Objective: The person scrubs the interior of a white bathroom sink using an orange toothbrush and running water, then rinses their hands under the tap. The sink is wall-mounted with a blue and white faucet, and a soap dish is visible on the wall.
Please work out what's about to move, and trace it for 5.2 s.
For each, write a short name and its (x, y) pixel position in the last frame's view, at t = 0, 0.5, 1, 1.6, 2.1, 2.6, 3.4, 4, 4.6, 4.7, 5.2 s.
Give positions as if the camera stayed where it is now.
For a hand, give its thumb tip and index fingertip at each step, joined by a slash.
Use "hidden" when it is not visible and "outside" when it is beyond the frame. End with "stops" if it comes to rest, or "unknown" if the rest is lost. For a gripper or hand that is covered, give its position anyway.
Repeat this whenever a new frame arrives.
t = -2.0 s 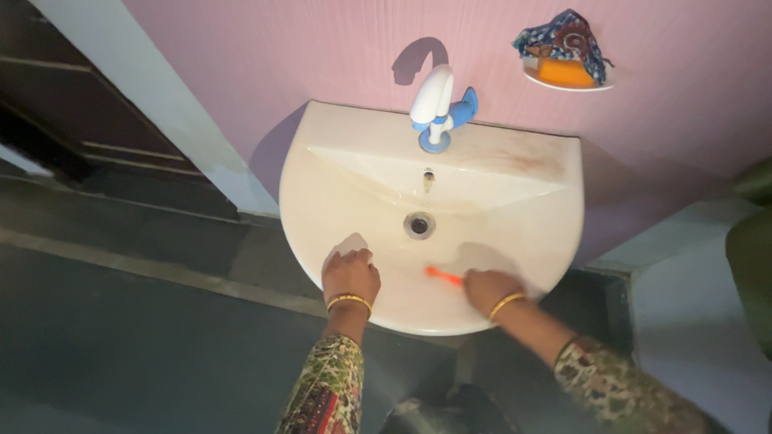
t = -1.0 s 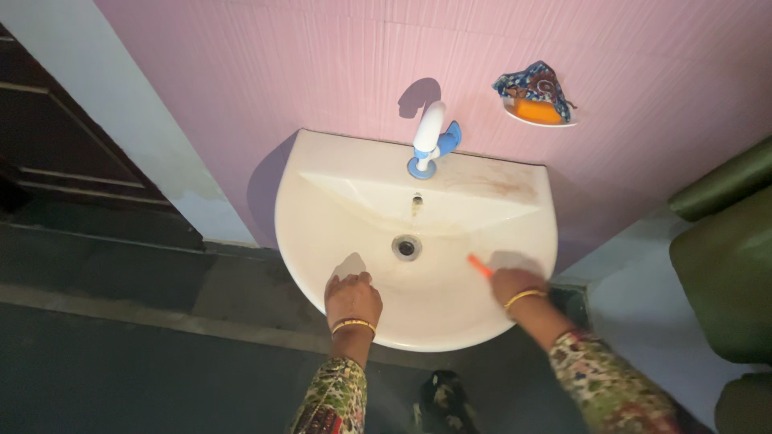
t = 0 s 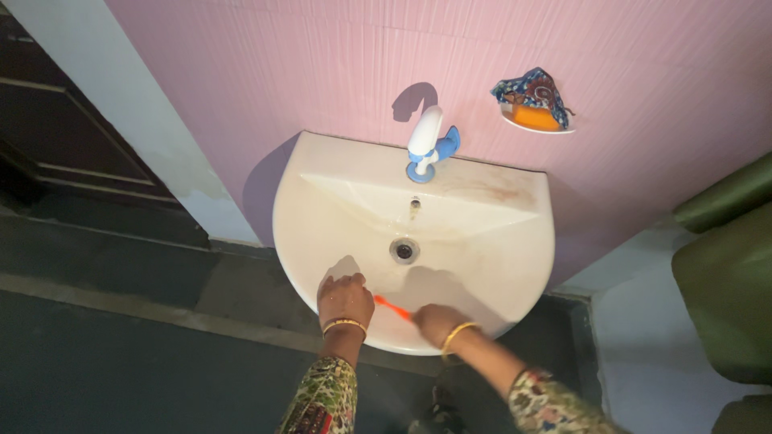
orange toothbrush: (404, 313) (418, 315) (504, 286) (528, 250) (491, 265) (456, 293) (491, 250) (490, 257) (501, 272) (521, 246) (510, 289)
left hand: (363, 288)/(361, 286) (360, 287)/(357, 285) (368, 287)/(368, 280) (421, 310)/(413, 299) (422, 308)/(415, 298) (420, 305)/(417, 298) stops
right hand: (421, 322)/(424, 325) (431, 325)/(435, 328) (514, 294)/(521, 301) (543, 254)/(545, 259) (508, 263)/(507, 265) (471, 288)/(476, 289) (498, 257)/(502, 258) (504, 259)/(505, 261) (515, 272)/(517, 274) (535, 250)/(540, 254) (531, 292)/(535, 296)

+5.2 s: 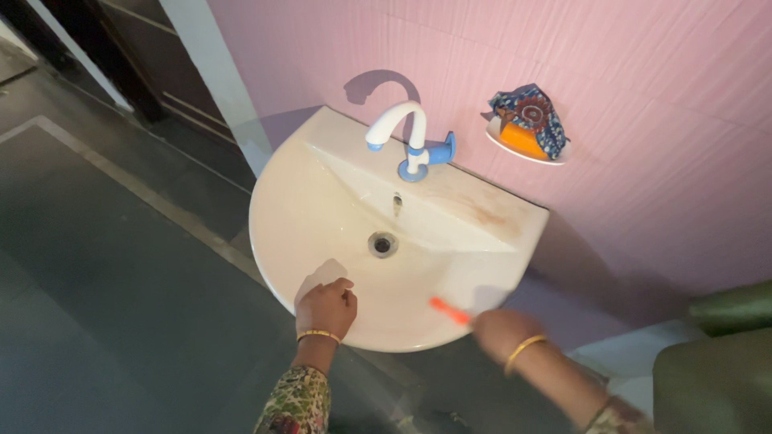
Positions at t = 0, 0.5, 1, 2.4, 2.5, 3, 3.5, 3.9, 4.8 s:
orange toothbrush: (462, 317) (421, 345) (497, 304) (431, 324) (445, 317) (494, 275) (432, 256) (479, 251) (467, 259)
left hand: (349, 293)/(351, 286) (351, 292)/(352, 286) (351, 291)/(353, 285) (350, 290)/(351, 285) (350, 290)/(351, 286) (350, 288)/(352, 285) (349, 288)/(350, 284) (350, 295)/(351, 282) (306, 248)/(311, 239)
right hand: (481, 328)/(489, 335) (439, 349)/(451, 359) (506, 314)/(512, 319) (449, 330)/(459, 338) (465, 322)/(471, 328) (510, 284)/(515, 288) (440, 261)/(450, 268) (491, 255)/(497, 261) (478, 265)/(502, 270)

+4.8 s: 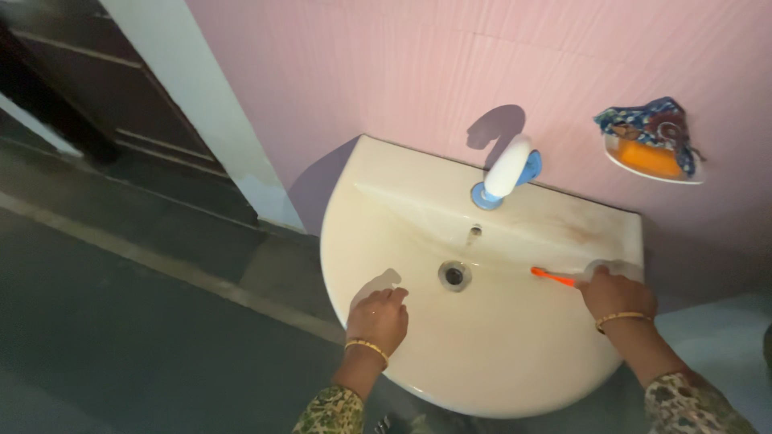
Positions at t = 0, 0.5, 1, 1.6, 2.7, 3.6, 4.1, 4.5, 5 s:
orange toothbrush: (567, 281) (475, 297) (523, 283) stops
left hand: (404, 308)/(405, 296) (404, 311)/(403, 303) (407, 296)/(403, 280) (459, 224)/(465, 225) (438, 202)/(449, 215) (434, 204)/(457, 208) (435, 202)/(465, 201) stops
right hand: (577, 285)/(599, 284) (487, 300)/(499, 305) (525, 174)/(533, 152) (537, 191)/(536, 192) (466, 212)/(451, 202) (481, 219)/(469, 210) (474, 220)/(460, 213) (491, 211)/(483, 204) (477, 204)/(468, 203)

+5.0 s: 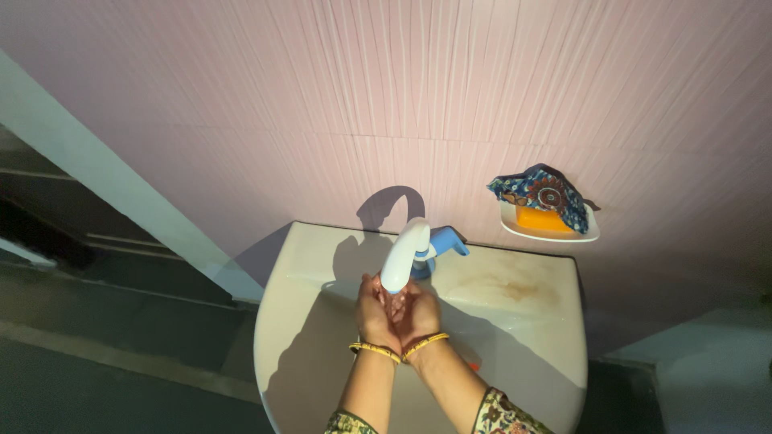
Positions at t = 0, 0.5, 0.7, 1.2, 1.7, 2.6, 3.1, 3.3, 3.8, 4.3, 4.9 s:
left hand: (366, 279)/(392, 271) (384, 274)/(397, 268) (375, 286)/(387, 281) (381, 291)/(396, 280) (374, 301)/(390, 294) (366, 306)/(379, 293) (369, 311)/(380, 295) (369, 311)/(380, 296) (360, 306)/(370, 300) (390, 284)/(372, 276) (350, 308)/(372, 303)
right hand: (406, 275)/(393, 276) (441, 266)/(432, 262) (420, 296)/(422, 269) (443, 274)/(474, 247) (412, 302)/(406, 300) (519, 284)/(514, 260) (500, 345)/(495, 279) (506, 298)/(502, 249) (412, 316)/(399, 295) (391, 282)/(362, 285) (382, 304)/(374, 306)

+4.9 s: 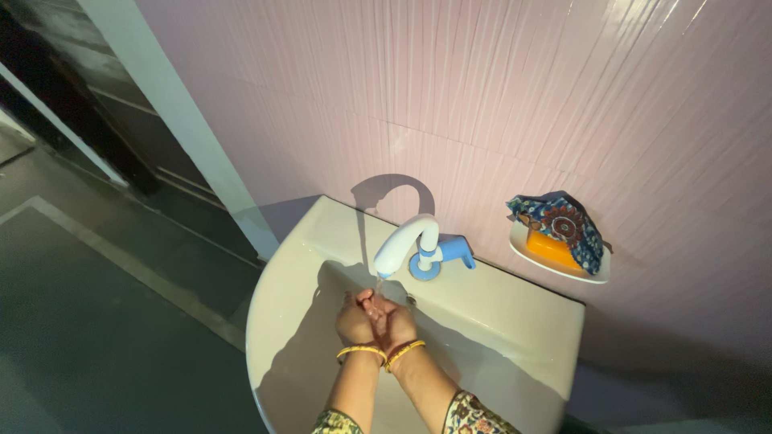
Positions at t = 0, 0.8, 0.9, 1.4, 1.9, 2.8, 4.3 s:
left hand: (347, 291)/(369, 293) (365, 279)/(389, 275) (364, 281)/(388, 275) (367, 281)/(386, 274) (419, 297)/(388, 277) (367, 294)/(357, 267) (321, 375)/(327, 348)
right hand: (377, 295)/(368, 294) (449, 315)/(464, 274) (484, 309)/(487, 268) (475, 376)/(491, 322) (393, 275)/(362, 275) (404, 259)/(395, 266) (384, 283)/(379, 283)

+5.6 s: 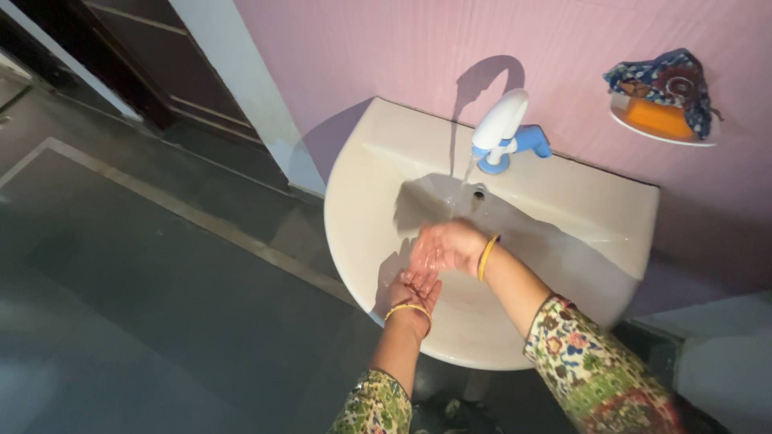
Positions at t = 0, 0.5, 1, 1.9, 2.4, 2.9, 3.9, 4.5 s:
left hand: (406, 270)/(412, 272) (442, 328)/(441, 310) (523, 371)/(490, 318) (438, 165)/(449, 171) (453, 162)/(454, 182) (439, 171)/(445, 182) (410, 177)/(425, 179) (440, 165)/(458, 169)
right hand: (427, 228)/(423, 240) (469, 171)/(468, 170) (466, 179)/(466, 181) (449, 302)/(454, 320) (561, 327)/(548, 283) (522, 323)/(552, 283) (448, 202)/(431, 193) (474, 197)/(467, 195)

